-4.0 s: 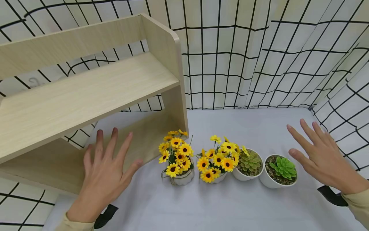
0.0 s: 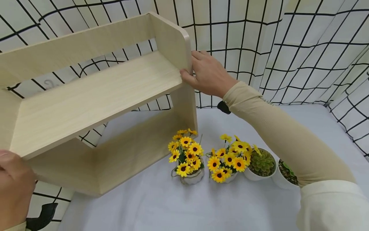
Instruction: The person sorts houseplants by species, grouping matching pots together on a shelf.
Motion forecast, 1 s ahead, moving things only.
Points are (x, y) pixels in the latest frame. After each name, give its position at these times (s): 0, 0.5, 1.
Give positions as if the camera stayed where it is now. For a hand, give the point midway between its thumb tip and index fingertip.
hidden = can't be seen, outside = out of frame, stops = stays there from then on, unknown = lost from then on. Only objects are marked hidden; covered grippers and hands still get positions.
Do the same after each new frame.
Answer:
light wooden shelf: (110, 106) (126, 103) hidden
right hand: (176, 67) (193, 67) unknown

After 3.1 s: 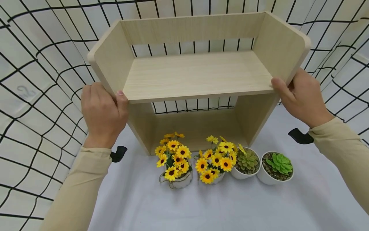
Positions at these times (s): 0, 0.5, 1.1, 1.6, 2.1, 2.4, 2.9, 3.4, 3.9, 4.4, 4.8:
bright green succulent in white pot: (276, 168) (276, 168) (276, 168) (276, 168) (276, 168) (276, 168) (279, 163) (280, 155) (283, 148) (286, 136) (283, 123)
right hand: (269, 77) (278, 116) (279, 147) (273, 160) (269, 165) (267, 167) (270, 161) (272, 154) (276, 148) (278, 136) (274, 122)

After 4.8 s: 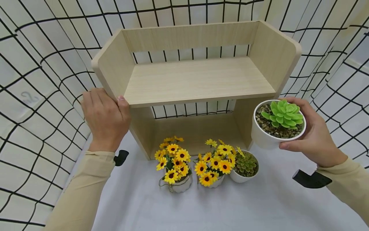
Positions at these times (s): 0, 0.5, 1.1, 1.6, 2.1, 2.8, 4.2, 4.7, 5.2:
bright green succulent in white pot: (278, 123) (260, 101) (225, 62) (198, 57) (178, 53) (166, 57) (164, 61) stops
right hand: (271, 123) (252, 100) (222, 60) (192, 53) (172, 46) (159, 49) (186, 71) (211, 99) (237, 128)

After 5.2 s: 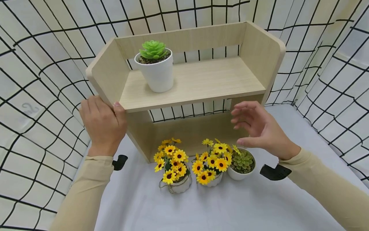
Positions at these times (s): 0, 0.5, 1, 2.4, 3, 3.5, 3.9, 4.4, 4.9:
olive green succulent in white pot: (242, 164) (242, 164) (242, 164) (242, 164) (243, 160) (244, 153) (246, 148) (251, 140) (254, 129)
right hand: (229, 126) (241, 144) (240, 154) (233, 163) (234, 159) (236, 152) (239, 148) (244, 140) (247, 131)

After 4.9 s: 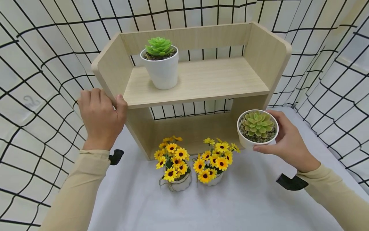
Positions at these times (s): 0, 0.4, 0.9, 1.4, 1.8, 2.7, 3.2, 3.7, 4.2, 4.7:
olive green succulent in white pot: (257, 129) (257, 120) (252, 98) (243, 77) (233, 63) (216, 54) (212, 55) stops
right hand: (249, 131) (249, 122) (244, 99) (237, 76) (227, 63) (210, 52) (206, 53) (203, 54) (209, 58) (219, 64)

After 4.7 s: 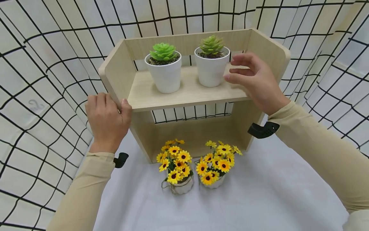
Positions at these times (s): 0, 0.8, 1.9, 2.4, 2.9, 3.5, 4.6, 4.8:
right hand: (221, 69) (238, 111) (233, 154) (231, 159) (221, 164) (212, 167) (208, 167) (209, 167)

